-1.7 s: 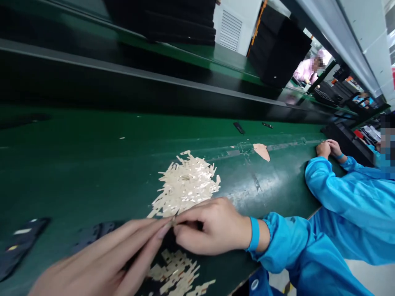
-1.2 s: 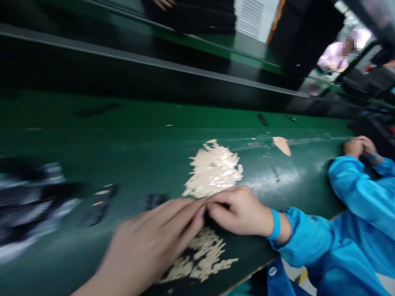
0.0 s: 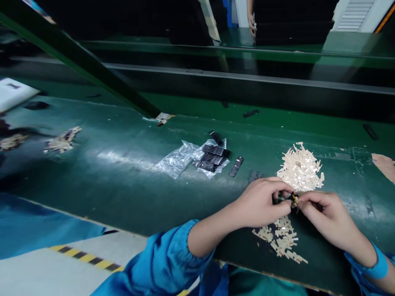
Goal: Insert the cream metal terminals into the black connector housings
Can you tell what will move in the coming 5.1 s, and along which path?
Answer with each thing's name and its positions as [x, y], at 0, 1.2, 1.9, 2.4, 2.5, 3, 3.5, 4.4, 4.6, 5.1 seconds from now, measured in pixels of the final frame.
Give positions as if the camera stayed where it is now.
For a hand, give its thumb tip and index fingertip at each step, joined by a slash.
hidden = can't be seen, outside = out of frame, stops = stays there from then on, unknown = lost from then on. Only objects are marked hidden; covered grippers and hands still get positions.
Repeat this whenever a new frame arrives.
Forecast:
cream metal terminal: [294, 199] [296, 200] [296, 193] [300, 197] [300, 197] [305, 198] [298, 199] [301, 200] [302, 202] [301, 205]
left hand: [288, 200]/[293, 196] [291, 203]/[296, 208] [293, 192]/[292, 194] [287, 191]/[295, 211] [289, 194]/[294, 216] [301, 206]/[304, 210] [299, 204]/[298, 207] [307, 199]/[293, 210] [281, 177]/[270, 189] [260, 173]/[252, 178]
right hand: [302, 203]/[297, 214] [303, 202]/[296, 208] [301, 196]/[302, 197] [303, 201]/[302, 195] [302, 201]/[303, 197] [308, 196]/[310, 201] [302, 199]/[302, 204] [299, 205]/[300, 208] [300, 201]/[302, 205] [301, 198]/[302, 204]

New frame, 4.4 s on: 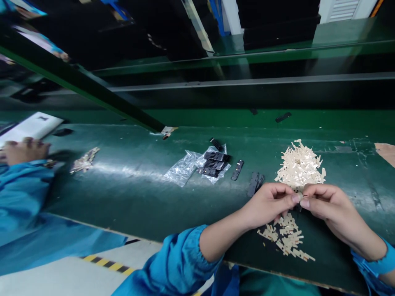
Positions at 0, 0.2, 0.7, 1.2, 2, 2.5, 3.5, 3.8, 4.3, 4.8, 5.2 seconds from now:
black connector housing: [254, 183] [254, 180] [255, 174] [281, 185] [291, 194] stops
left hand: [305, 196]/[294, 208] [279, 176]/[269, 189] [260, 173]/[252, 180] [284, 189]/[290, 180] [290, 206]/[298, 179] stops
right hand: [298, 202]/[300, 205] [299, 198]/[302, 202] [300, 195]/[302, 201] [302, 190]/[302, 193] [298, 193]/[300, 197] [297, 193]/[300, 199] [297, 195]/[301, 198] [297, 194]/[302, 198] [297, 194]/[302, 198] [299, 197]/[300, 198] [298, 200]/[302, 203]

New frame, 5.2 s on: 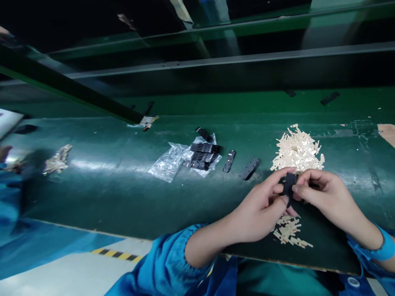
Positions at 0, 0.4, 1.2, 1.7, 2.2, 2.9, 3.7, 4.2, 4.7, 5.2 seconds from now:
black connector housing: [289, 187] [288, 188] [284, 191] [287, 196] [287, 205] [290, 232] [320, 118] [307, 109] stops
left hand: [289, 199]/[295, 169] [289, 198]/[295, 169] [291, 195]/[299, 168] [292, 196]/[303, 170] [290, 199]/[301, 170] [291, 225]/[307, 180] outside outside [273, 189]/[277, 195] [282, 202]/[278, 210]
right hand: [296, 190]/[299, 193] [295, 191]/[299, 192] [295, 184]/[302, 199] [292, 187]/[300, 200] [306, 185]/[311, 187] [298, 203]/[298, 205] [321, 122]/[328, 120] [286, 194]/[283, 190] [288, 195]/[288, 195] [288, 194]/[291, 192]

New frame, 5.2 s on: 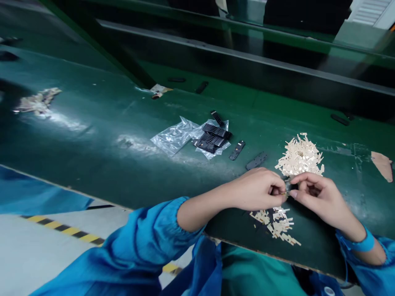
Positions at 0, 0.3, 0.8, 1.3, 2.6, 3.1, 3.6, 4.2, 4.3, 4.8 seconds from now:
cream metal terminal: [287, 192] [287, 193] [293, 185] [295, 181] [293, 180] [295, 185] [299, 179] [298, 177] [297, 181] [296, 187]
left hand: [283, 198]/[277, 205] [280, 207]/[273, 203] [294, 181]/[290, 187] [287, 180]/[296, 182] [288, 184]/[291, 187] [290, 190]/[295, 194] [292, 186]/[299, 189] [294, 181]/[299, 178] [294, 179]/[300, 182] [289, 187]/[296, 188]
right hand: [290, 192]/[291, 192] [294, 190]/[294, 196] [294, 188]/[294, 195] [296, 184]/[293, 185] [298, 186]/[296, 186] [299, 189]/[295, 194] [301, 176]/[306, 198] [299, 180]/[300, 198] [296, 183]/[298, 203] [297, 185]/[299, 186]

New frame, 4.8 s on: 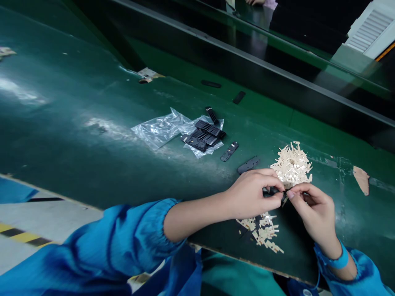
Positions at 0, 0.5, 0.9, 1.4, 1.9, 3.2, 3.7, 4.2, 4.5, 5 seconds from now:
black connector housing: [249, 165] [249, 165] [250, 161] [251, 157] [277, 182] [282, 192] stops
left hand: [280, 195]/[286, 197] [293, 196]/[285, 202] [283, 177]/[272, 186] [256, 161]/[249, 165] [281, 192]/[280, 172] [277, 201]/[283, 179] stops

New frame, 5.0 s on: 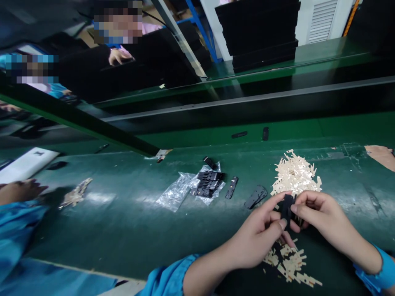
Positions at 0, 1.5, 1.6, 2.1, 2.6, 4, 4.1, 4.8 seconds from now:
black connector housing: [286, 210] [285, 210] [285, 211] [284, 211] [281, 211] [275, 216] [276, 216] [284, 195]
left hand: [287, 222]/[289, 194] [287, 227]/[290, 194] [288, 229]/[291, 195] [290, 227]/[294, 196] [288, 222]/[297, 197] [286, 225]/[305, 212] [285, 224]/[305, 214] [274, 200]/[275, 178]
right hand: [290, 206]/[296, 216] [291, 209]/[301, 220] [291, 208]/[302, 220] [293, 204]/[298, 214] [292, 206]/[300, 222] [299, 206]/[307, 211] [298, 209]/[307, 210] [299, 196]/[302, 190]

